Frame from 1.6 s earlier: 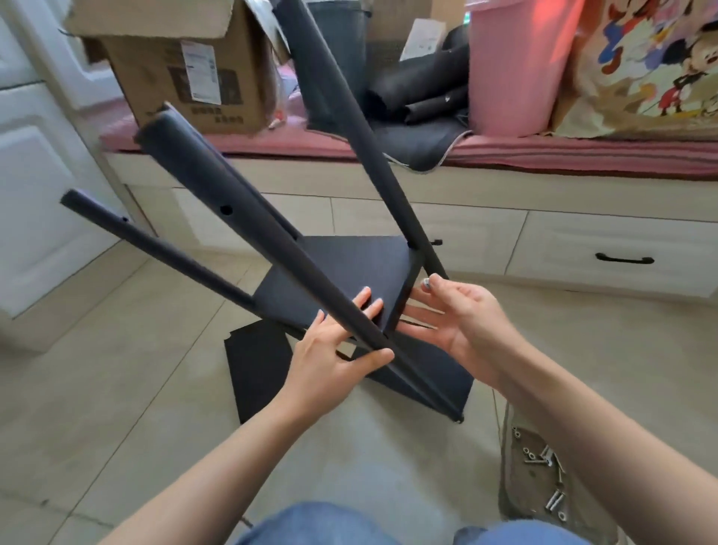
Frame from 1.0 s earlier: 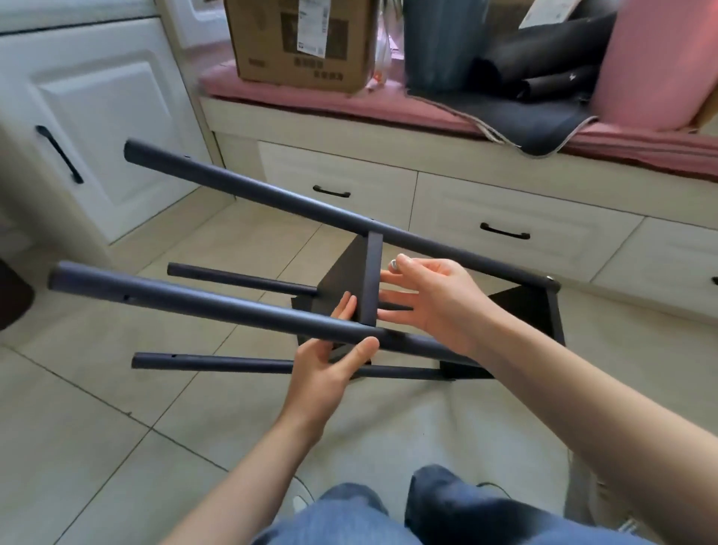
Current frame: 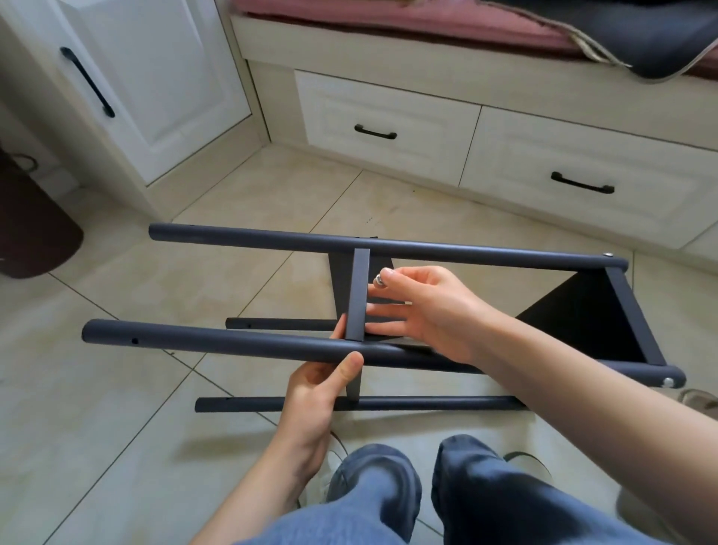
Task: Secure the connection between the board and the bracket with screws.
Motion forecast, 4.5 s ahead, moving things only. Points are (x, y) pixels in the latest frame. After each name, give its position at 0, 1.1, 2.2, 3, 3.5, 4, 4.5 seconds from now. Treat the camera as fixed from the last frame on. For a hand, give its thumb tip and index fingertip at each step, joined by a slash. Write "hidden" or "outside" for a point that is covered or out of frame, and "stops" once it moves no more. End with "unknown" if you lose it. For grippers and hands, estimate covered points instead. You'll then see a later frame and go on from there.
black four-legged shelf rack: (356, 315) (361, 335) (359, 331) (363, 326) (363, 330) (366, 320) (366, 317)
small silver nut: (379, 280) (384, 288) (383, 300) hidden hidden hidden hidden
left hand: (364, 362)/(356, 325) (360, 356)/(359, 338) (359, 354)/(277, 346) (365, 362)/(377, 305) (370, 372)/(375, 311) (370, 371)/(385, 283) (370, 381)/(387, 296)
right hand: (378, 273)/(373, 289) (383, 284)/(378, 297) (383, 292)/(378, 305) (397, 242)/(401, 246) (395, 246)/(401, 251) (395, 291)/(399, 293) (379, 334)/(378, 336)

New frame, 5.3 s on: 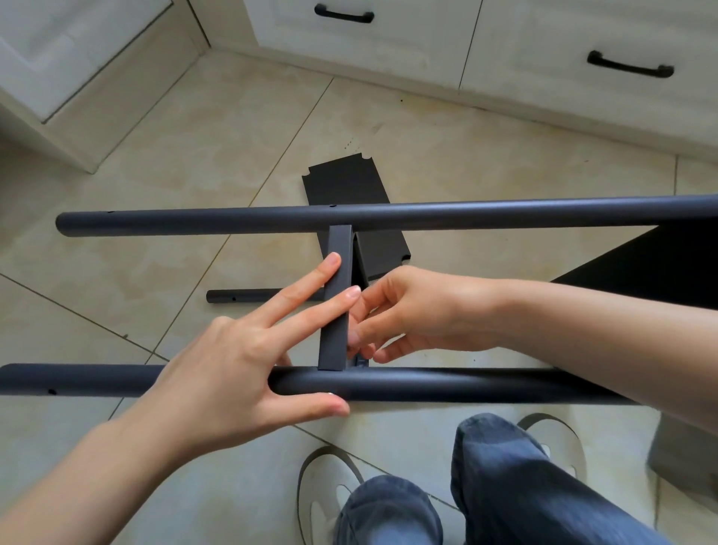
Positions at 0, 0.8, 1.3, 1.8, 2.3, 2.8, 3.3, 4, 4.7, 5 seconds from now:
left hand: (355, 418)/(365, 290) (347, 409)/(357, 292) (356, 399)/(363, 292) (355, 397)/(364, 293) (357, 400)/(364, 292) stops
right hand: (347, 342)/(347, 348) (336, 353)/(330, 361) (340, 355)/(346, 372) (344, 360)/(353, 367) (342, 359)/(350, 364) (341, 357)/(345, 370) (341, 361)/(352, 372) (341, 361)/(363, 367) (343, 361)/(357, 366) (342, 360)/(355, 366)

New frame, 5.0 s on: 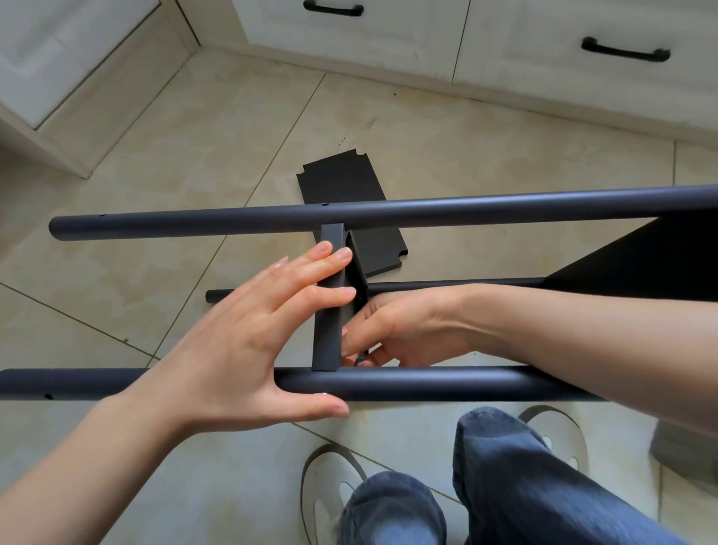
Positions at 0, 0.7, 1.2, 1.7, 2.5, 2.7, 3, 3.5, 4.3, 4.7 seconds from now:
black four-legged shelf rack: (332, 323) (332, 321) (331, 321) (339, 320) (347, 322) (342, 321) (305, 264) outside outside outside
left hand: (353, 402)/(356, 288) (352, 404)/(356, 289) (352, 403)/(356, 290) (352, 402)/(359, 277) (351, 391)/(282, 397) (355, 396)/(277, 389) (329, 359)/(219, 328) (465, 191)/(322, 12) outside (660, 231)/(691, 200)
right hand: (339, 359)/(351, 365) (339, 357)/(346, 370) (337, 357)/(358, 370) (379, 292)/(371, 298) (434, 207)/(434, 208) (445, 193)/(441, 194) (490, 132)/(469, 117) outside outside outside

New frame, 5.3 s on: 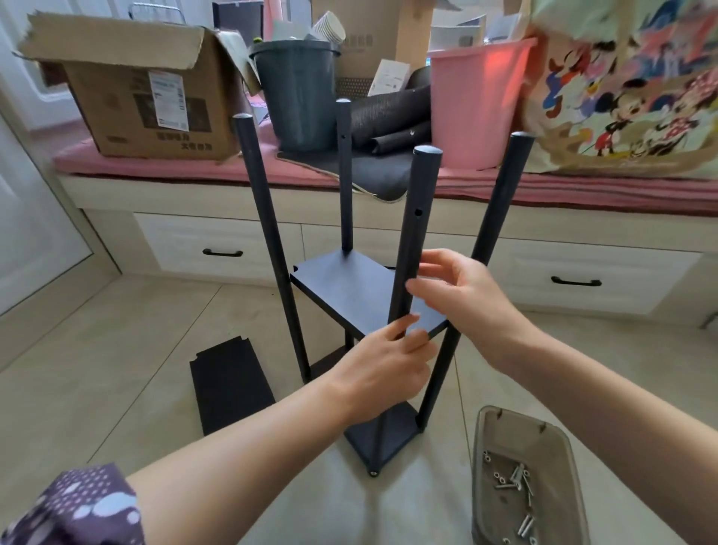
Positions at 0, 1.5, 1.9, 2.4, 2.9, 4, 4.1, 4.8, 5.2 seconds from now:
black four-legged shelf rack: (361, 292) (351, 320) (337, 326) (349, 328) (343, 338) (359, 335) (362, 335) (378, 343) (381, 351)
left hand: (398, 363)/(394, 376) (298, 362)/(293, 330) (352, 364)/(348, 370) (367, 376)/(374, 374) (379, 404)/(371, 385) (405, 409)/(378, 382) (409, 408)/(380, 382) (431, 416)/(411, 393) (439, 428)/(421, 404)
right hand: (407, 278)/(403, 253) (414, 331)/(415, 313) (386, 338)/(374, 316) (413, 344)/(398, 315) (402, 346)/(391, 313) (507, 447)/(505, 437) (512, 463)/(507, 454) (515, 481)/(508, 475) (521, 493)/(512, 484)

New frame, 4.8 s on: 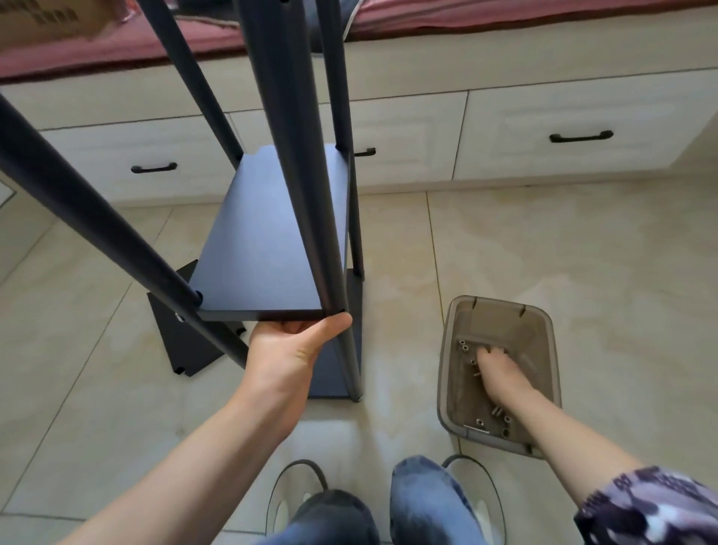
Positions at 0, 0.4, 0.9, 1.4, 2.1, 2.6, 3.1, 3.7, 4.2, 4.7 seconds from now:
black four-legged shelf rack: (273, 238) (273, 247) (273, 242) (270, 243) (265, 245) (267, 244) (263, 241) (265, 241) (260, 242) (252, 243)
silver screw: hidden hidden (478, 382) (451, 343) (347, 340) (349, 333) (347, 331) (336, 336) (338, 338) hidden
left hand: (348, 320)/(334, 296) (354, 334)/(343, 307) (355, 334)/(342, 306) (358, 333)/(331, 306) (342, 329)/(327, 313) (330, 315)/(323, 305) (324, 310)/(324, 307) (321, 310)/(325, 308) (316, 312)/(320, 310) (311, 314)/(313, 306)
right hand: (491, 366)/(484, 361) (497, 377)/(489, 368) (496, 379)/(490, 376) (464, 339)/(468, 349) (352, 351)/(351, 365) (352, 335)/(352, 350) (350, 329)/(347, 340) (335, 341)/(349, 336) (338, 351)/(321, 305) (334, 338)/(318, 304)

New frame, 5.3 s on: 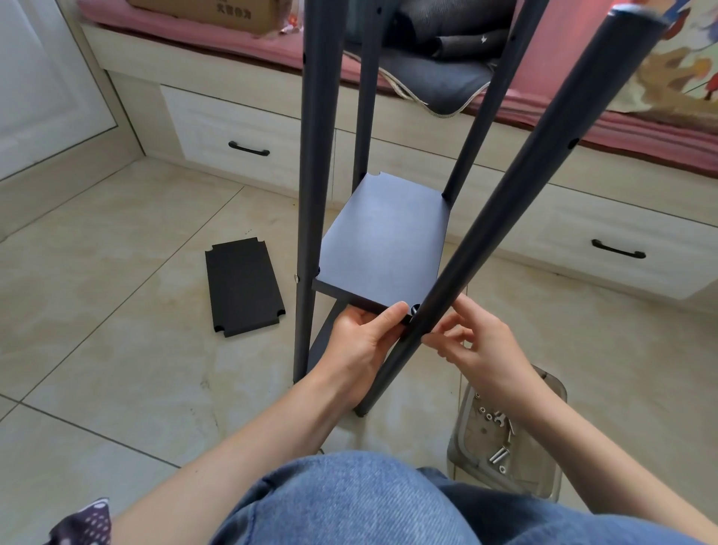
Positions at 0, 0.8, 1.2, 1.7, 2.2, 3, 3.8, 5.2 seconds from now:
black four-legged shelf rack: (384, 242) (383, 242) (380, 243) (380, 242) (382, 241) (377, 246) (379, 238) (371, 232)
left hand: (403, 306)/(406, 303) (402, 306)/(405, 303) (400, 311)/(402, 305) (399, 307)/(403, 305) (397, 302)/(403, 299) (396, 346)/(393, 324) (423, 334)/(413, 291) (411, 329)/(400, 270)
right hand: (421, 335)/(418, 306) (421, 339)/(418, 319) (422, 338)/(419, 317) (416, 346)/(416, 315) (424, 336)/(431, 305) (412, 347)/(422, 277) (420, 292)/(401, 297) (401, 286)/(386, 290)

